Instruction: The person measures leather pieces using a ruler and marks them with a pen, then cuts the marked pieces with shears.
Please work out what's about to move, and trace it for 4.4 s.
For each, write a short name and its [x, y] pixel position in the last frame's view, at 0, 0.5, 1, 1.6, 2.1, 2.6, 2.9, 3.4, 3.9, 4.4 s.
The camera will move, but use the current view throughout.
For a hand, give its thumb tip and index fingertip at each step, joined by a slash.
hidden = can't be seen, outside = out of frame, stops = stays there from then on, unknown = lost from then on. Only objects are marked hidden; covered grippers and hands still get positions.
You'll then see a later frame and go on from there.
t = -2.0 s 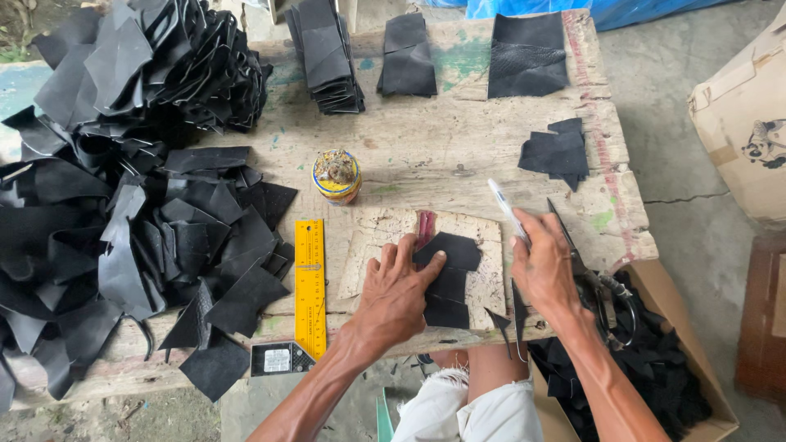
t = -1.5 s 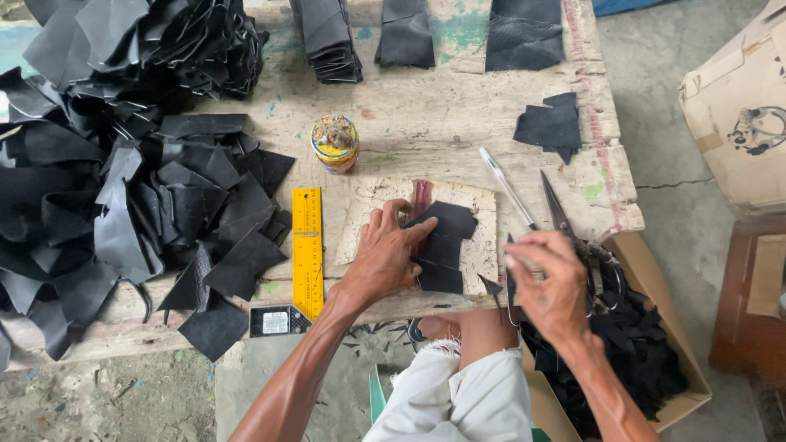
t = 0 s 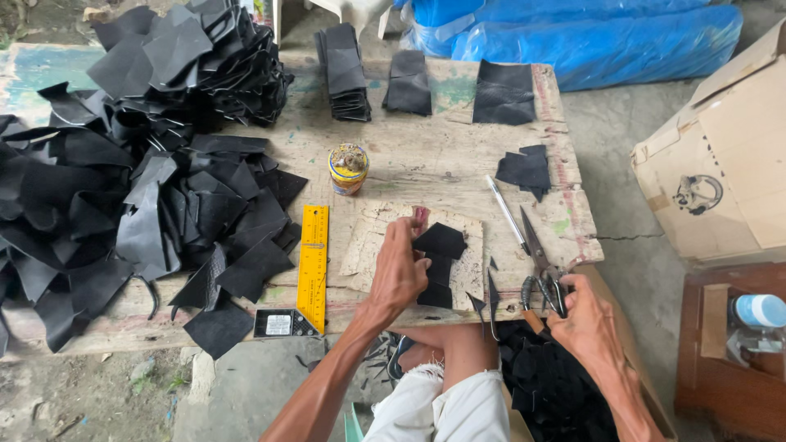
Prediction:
large metal shears: [543, 268] [629, 286] [519, 344] [478, 347] [476, 344] [476, 341] [476, 341] [478, 339] [478, 344] [476, 345]
black leather piece: [438, 263] [421, 252] [409, 257] [410, 257] [411, 257] [413, 257] [415, 256] [417, 258] [420, 259] [424, 261]
left hand: [425, 261]/[418, 227] [414, 265]/[407, 237] [420, 280]/[414, 248] [429, 287]/[414, 243] [430, 288]/[416, 242] [432, 286]/[417, 240] [433, 287]/[417, 241] [432, 286]/[420, 243] [434, 285]/[422, 243] [439, 288]/[428, 246]
right hand: [556, 311]/[568, 281] [616, 341]/[610, 310] [496, 400]/[497, 374] [462, 374]/[464, 373] [449, 364]/[461, 366] [451, 363]/[462, 367] [451, 362]/[461, 369] [466, 367]/[466, 371] [466, 368]/[467, 380] [465, 369]/[467, 382]

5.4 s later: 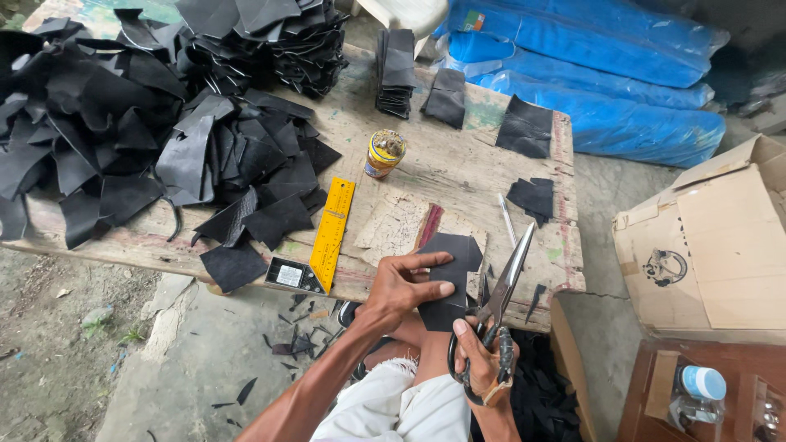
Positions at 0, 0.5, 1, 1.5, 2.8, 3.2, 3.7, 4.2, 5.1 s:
large metal shears: [493, 314] [473, 350] [468, 358] [469, 358] [460, 369] [465, 359] stops
black leather piece: [447, 279] [444, 265] [446, 267] [448, 269] [445, 273] [441, 279] [454, 298] stops
left hand: [449, 291]/[449, 257] [453, 287]/[443, 231] [455, 287]/[444, 232] [456, 289]/[446, 234] [455, 292]/[446, 243] [446, 276]/[442, 249] [454, 296]/[451, 265] stops
right hand: [458, 326]/[463, 322] [456, 378]/[449, 378] [448, 378]/[448, 388] [449, 382]/[448, 388] [442, 378]/[445, 395] [441, 377]/[438, 379] [446, 357]/[447, 352] [446, 359]/[448, 355] [452, 361]/[448, 364]

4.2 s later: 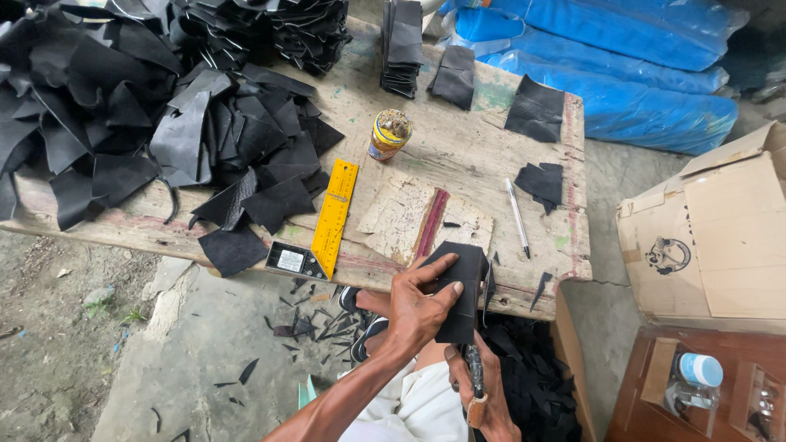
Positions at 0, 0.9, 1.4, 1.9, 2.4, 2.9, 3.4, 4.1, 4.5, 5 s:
large metal shears: [474, 344] [473, 345] [474, 345] [474, 344] [474, 341] [491, 342] [519, 292] [534, 311] [501, 318] [493, 323]
black leather piece: [458, 290] [457, 291] [458, 292] [458, 295] [457, 300] [448, 304] [452, 308] [459, 286] [457, 282] [449, 252]
left hand: [459, 287]/[454, 257] [459, 287]/[453, 258] [457, 288]/[452, 260] [459, 289]/[454, 260] [459, 296]/[455, 267] [450, 298]/[415, 237] [449, 305]/[433, 260] [436, 304]/[431, 265] [442, 266]/[425, 225] [449, 273]/[447, 238]
right hand: [448, 347]/[451, 344] [454, 349]/[450, 352] [455, 350]/[452, 357] [453, 347]/[452, 360] [452, 342]/[450, 354] [471, 345]/[466, 361] [503, 296]/[489, 311] [497, 310]/[501, 317] [474, 328]/[476, 334] [457, 341]/[463, 343]

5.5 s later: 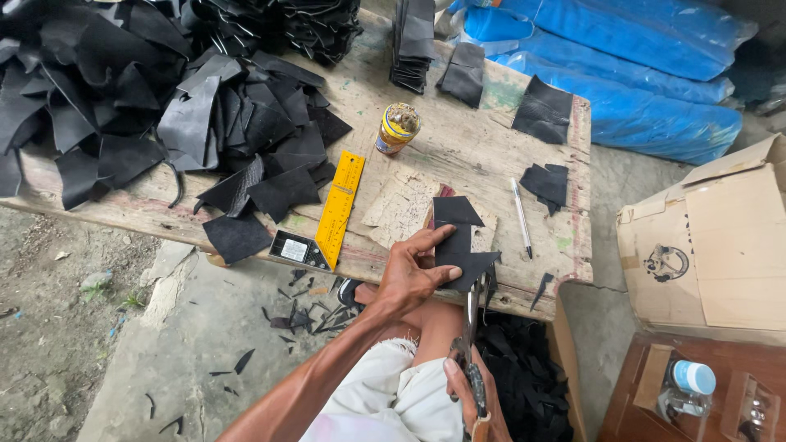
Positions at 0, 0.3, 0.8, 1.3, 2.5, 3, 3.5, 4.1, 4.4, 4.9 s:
black leather piece: [456, 243] [455, 243] [455, 242] [456, 243] [456, 245] [456, 246] [461, 263] [461, 268] stops
left hand: [459, 275]/[455, 229] [460, 275]/[456, 228] [459, 275]/[457, 228] [461, 274]/[458, 228] [461, 275]/[457, 229] [457, 261]/[455, 230] [463, 281]/[463, 245] [463, 285]/[464, 247] stops

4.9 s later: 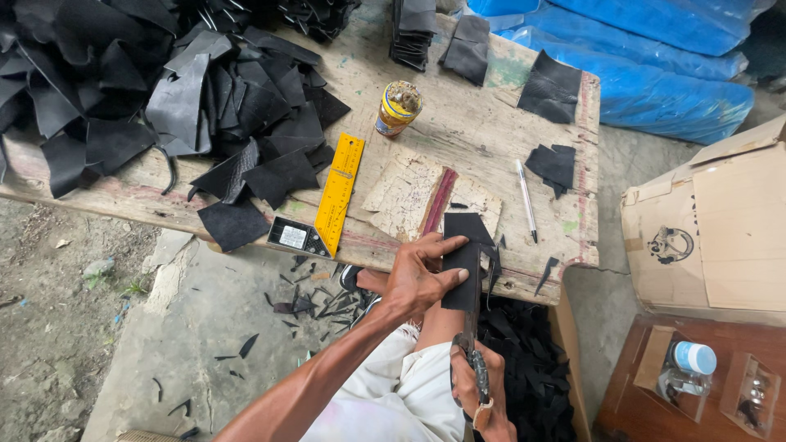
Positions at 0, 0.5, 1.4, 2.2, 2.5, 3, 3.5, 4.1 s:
black leather piece: [462, 260] [462, 263] [468, 281] [465, 284] [464, 285] [468, 302] [465, 304] [459, 304]
left hand: [464, 277]/[465, 240] [463, 273]/[468, 233] [471, 290]/[475, 248] [470, 290]/[476, 252] [466, 283]/[470, 245] [471, 299]/[479, 261] [469, 302]/[476, 266] [461, 302]/[469, 266]

